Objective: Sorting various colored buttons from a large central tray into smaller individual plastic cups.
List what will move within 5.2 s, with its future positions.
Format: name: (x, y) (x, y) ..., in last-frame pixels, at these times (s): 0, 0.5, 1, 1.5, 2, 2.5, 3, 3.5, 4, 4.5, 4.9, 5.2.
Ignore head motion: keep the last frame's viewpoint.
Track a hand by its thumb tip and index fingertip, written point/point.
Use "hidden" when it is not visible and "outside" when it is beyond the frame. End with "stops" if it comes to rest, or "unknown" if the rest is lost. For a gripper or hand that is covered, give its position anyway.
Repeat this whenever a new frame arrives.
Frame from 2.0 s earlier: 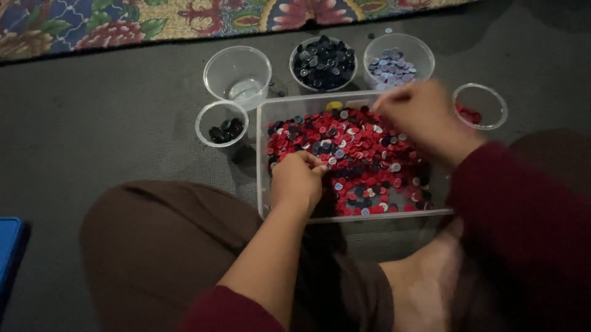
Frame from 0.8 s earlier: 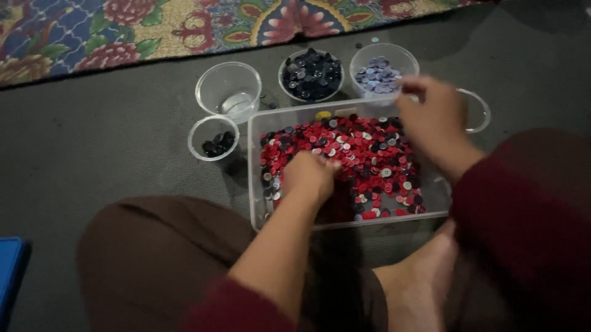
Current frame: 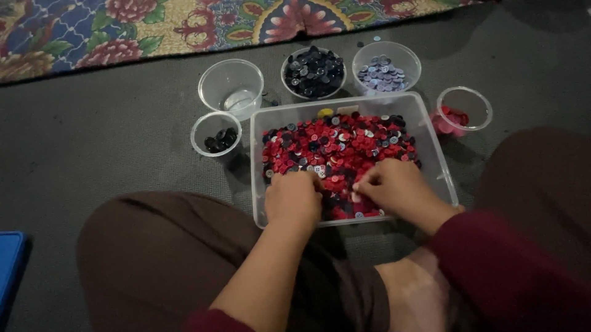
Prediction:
left hand: (316, 197)/(320, 193) (324, 146)/(321, 138) (336, 199)/(343, 198) (294, 171)/(297, 164) (321, 188)/(324, 175) (307, 190)/(310, 181) (305, 190)/(310, 184) (312, 186)/(310, 178) (319, 186)/(318, 180) (317, 172)/(320, 159) (316, 176)/(316, 165) (316, 177)/(317, 167)
right hand: (360, 190)/(360, 192) (364, 173)/(362, 171) (357, 169)/(356, 148) (374, 150)/(372, 144) (349, 204)/(341, 198) (360, 149)/(361, 141) (371, 140)/(374, 137) (399, 82)/(411, 71) (354, 186)/(350, 171) (335, 191)/(330, 172) (335, 195)/(334, 180) (334, 193)/(333, 187)

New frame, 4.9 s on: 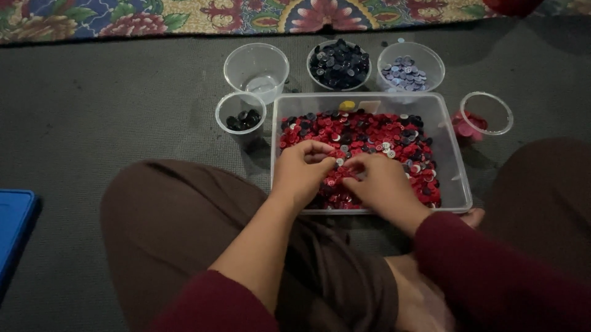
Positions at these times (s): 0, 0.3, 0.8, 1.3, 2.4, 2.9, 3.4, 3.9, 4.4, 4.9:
wide clear plastic cup, nearly empty: (257, 72) (257, 72) (257, 72) (257, 72) (257, 72) (279, 71) stops
left hand: (332, 162)/(332, 152) (332, 164)/(333, 155) (326, 169)/(325, 164) (292, 102)/(278, 90) (325, 94)/(292, 79) (338, 88)/(310, 92) (340, 162)/(326, 131) (328, 184)/(323, 183) (324, 165)/(322, 163) (342, 172)/(338, 165)
right hand: (348, 184)/(347, 170) (345, 183)/(345, 177) (358, 175)/(358, 168) (357, 178)/(359, 172) (355, 165)/(353, 155) (353, 167)/(351, 156) (353, 182)/(351, 166) (363, 168)/(364, 159) (373, 164)/(371, 156) (377, 156)/(376, 146)

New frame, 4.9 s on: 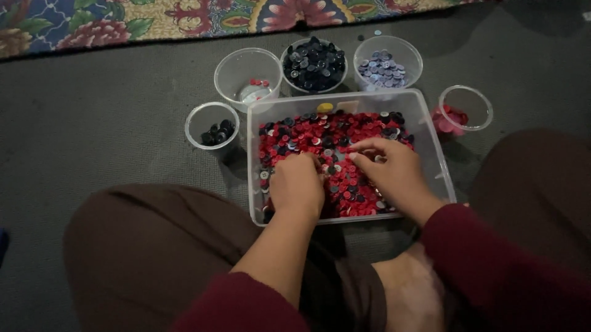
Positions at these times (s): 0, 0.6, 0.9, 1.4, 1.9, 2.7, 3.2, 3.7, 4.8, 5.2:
left hand: (320, 180)/(316, 172) (313, 178)/(308, 176) (314, 179)/(310, 177) (315, 187)/(316, 185) (313, 182)/(309, 177) (309, 167)/(306, 161) (313, 174)/(313, 165) (304, 169)/(309, 164) (275, 99)/(277, 100) (271, 95)/(269, 91)
right hand: (353, 162)/(352, 150) (323, 140)/(327, 138) (298, 115)/(301, 86) (340, 195)/(340, 186) (340, 184)/(338, 175) (354, 173)/(353, 152) (351, 175)/(351, 156) (341, 178)/(336, 170) stops

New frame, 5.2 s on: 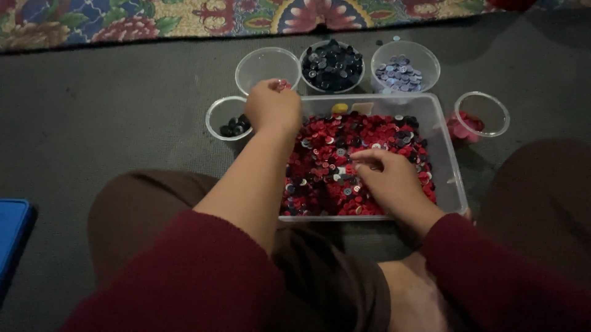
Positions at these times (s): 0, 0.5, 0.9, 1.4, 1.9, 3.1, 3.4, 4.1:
left hand: (287, 91)/(285, 88) (278, 95)/(271, 97) (258, 91)/(273, 96) (264, 102)/(263, 104) (261, 99)/(249, 88) (289, 82)/(290, 76) (326, 158)/(328, 152) (319, 133)/(317, 130)
right hand: (354, 174)/(347, 162) (353, 169)/(343, 160) (357, 160)/(347, 153) (360, 161)/(348, 154) (361, 160)/(352, 156) (361, 170)/(351, 161) (367, 170)/(357, 161) (368, 169)/(359, 162)

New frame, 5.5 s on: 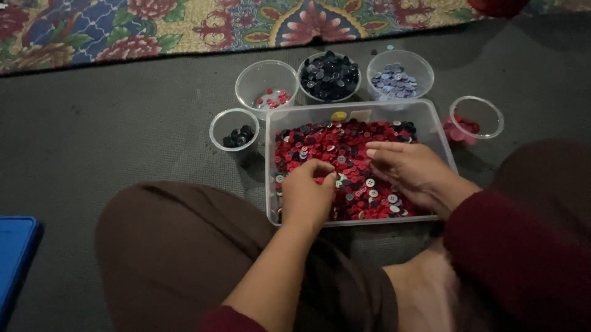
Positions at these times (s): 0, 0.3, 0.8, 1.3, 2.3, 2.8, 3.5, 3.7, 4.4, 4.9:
small pale button: hidden hidden hidden hidden (376, 169) (409, 83) hidden hidden hidden hidden
left hand: (333, 178)/(332, 174) (334, 184)/(334, 178) (333, 192)/(333, 186) (319, 186)/(309, 171) (342, 179)/(348, 176) (344, 182)/(340, 178) (382, 93)/(375, 93) (368, 135)/(365, 145) (352, 181)/(357, 183) (354, 179)/(355, 180)
right hand: (372, 155)/(372, 143) (374, 149)/(371, 138) (340, 149)/(344, 150) (341, 115)/(343, 110) (377, 172)/(374, 169) (415, 84)/(408, 76) (402, 157)/(394, 154) (393, 193)/(390, 181) (399, 141)/(396, 133) (392, 199)/(387, 186)

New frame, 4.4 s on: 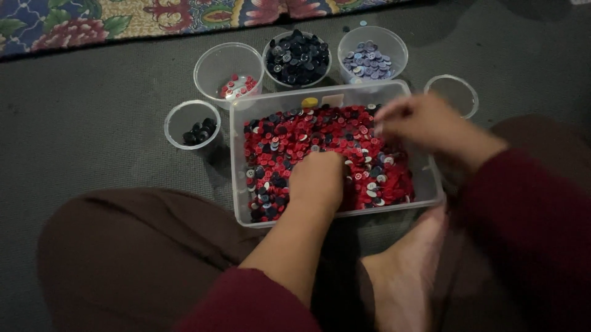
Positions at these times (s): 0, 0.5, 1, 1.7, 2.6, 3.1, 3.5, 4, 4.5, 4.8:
small pale button: hidden (368, 192) (359, 167) (367, 155) (387, 68) hidden hidden hidden hidden hidden
left hand: (329, 175)/(335, 177) (332, 173)/(333, 173) (337, 167)/(335, 162) (350, 159)/(350, 159) (325, 166)/(325, 174) (350, 120)/(347, 121) (339, 183)/(341, 183) (342, 181)/(344, 177) (353, 87)/(347, 92) (346, 127)/(334, 124)
right hand: (377, 131)/(374, 121) (372, 192)/(367, 178) (365, 176)/(363, 169) (372, 163)/(369, 144) (391, 73)/(388, 61) (376, 192)/(375, 184) (377, 190)/(379, 186) (375, 176)/(379, 168) (401, 107)/(396, 92) (377, 160)/(373, 153)

